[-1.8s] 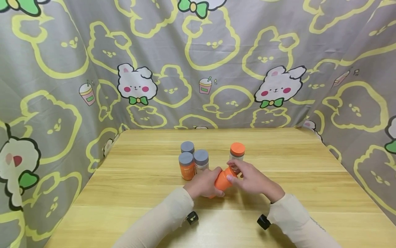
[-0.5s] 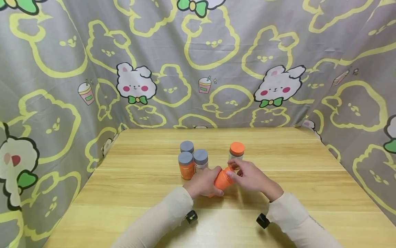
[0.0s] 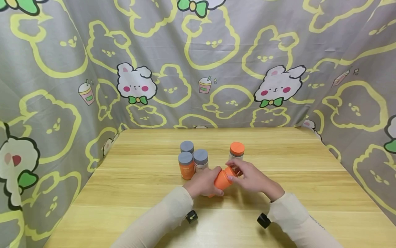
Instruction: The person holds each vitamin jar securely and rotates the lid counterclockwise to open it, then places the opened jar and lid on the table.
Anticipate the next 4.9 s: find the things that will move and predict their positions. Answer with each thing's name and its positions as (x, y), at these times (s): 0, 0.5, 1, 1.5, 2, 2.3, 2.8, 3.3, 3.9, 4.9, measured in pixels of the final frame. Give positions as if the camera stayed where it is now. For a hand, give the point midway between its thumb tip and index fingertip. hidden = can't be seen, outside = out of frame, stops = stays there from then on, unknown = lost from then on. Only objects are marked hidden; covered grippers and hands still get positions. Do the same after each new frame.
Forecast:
orange vitamin jar: (219, 183) (219, 182) (219, 182) (218, 182) (215, 179) (211, 174) (196, 161) (171, 153) (161, 154) (163, 159)
orange lid of the orange jar: (231, 173) (231, 173) (232, 173) (233, 172) (235, 167) (237, 167) (243, 166) (251, 165) (262, 163) (271, 162)
left hand: (223, 186) (224, 186) (223, 186) (221, 184) (218, 183) (214, 177) (201, 163) (175, 152) (163, 152) (165, 158)
right hand: (227, 172) (227, 173) (227, 173) (228, 172) (230, 168) (231, 168) (238, 168) (248, 165) (259, 162) (269, 163)

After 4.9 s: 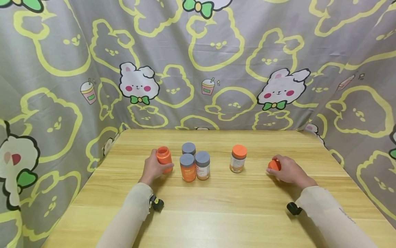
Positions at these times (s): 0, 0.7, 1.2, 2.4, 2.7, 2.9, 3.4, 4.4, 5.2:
grey vitamin jar with white label and foil seal: (238, 162) (238, 162) (238, 162) (238, 162) (238, 162) (238, 162) (237, 163) (236, 167) (235, 171)
orange lid of the grey jar: (239, 151) (239, 151) (239, 151) (239, 151) (239, 151) (239, 151) (240, 151) (239, 156) (238, 161)
left hand: (166, 159) (166, 160) (166, 161) (180, 139) (209, 150) (224, 159) (234, 169) (235, 168) (239, 172)
right hand: (271, 166) (272, 168) (271, 169) (263, 157) (253, 155) (248, 155) (242, 154) (238, 158) (238, 164)

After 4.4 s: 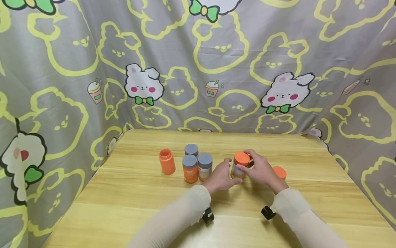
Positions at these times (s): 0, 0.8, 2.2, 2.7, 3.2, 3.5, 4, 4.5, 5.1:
grey vitamin jar with white label and foil seal: (239, 169) (237, 172) (234, 181) stops
orange lid of the grey jar: (242, 158) (241, 163) (241, 172) stops
left hand: (238, 170) (242, 174) (237, 183) stops
right hand: (241, 160) (241, 166) (238, 174) stops

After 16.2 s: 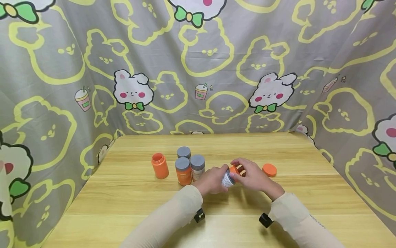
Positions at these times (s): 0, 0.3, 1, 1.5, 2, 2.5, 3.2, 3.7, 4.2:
grey vitamin jar with white label and foil seal: (227, 179) (227, 179) (227, 179) (227, 179) (226, 179) (221, 180) (190, 187) (163, 185) (153, 180)
orange lid of the grey jar: (234, 171) (234, 171) (234, 171) (235, 171) (236, 170) (239, 167) (250, 162) (255, 159) (261, 158)
left hand: (229, 182) (229, 182) (229, 182) (229, 182) (228, 181) (222, 184) (197, 190) (169, 186) (157, 180)
right hand: (231, 171) (231, 172) (231, 172) (231, 172) (232, 171) (236, 168) (246, 162) (253, 158) (259, 156)

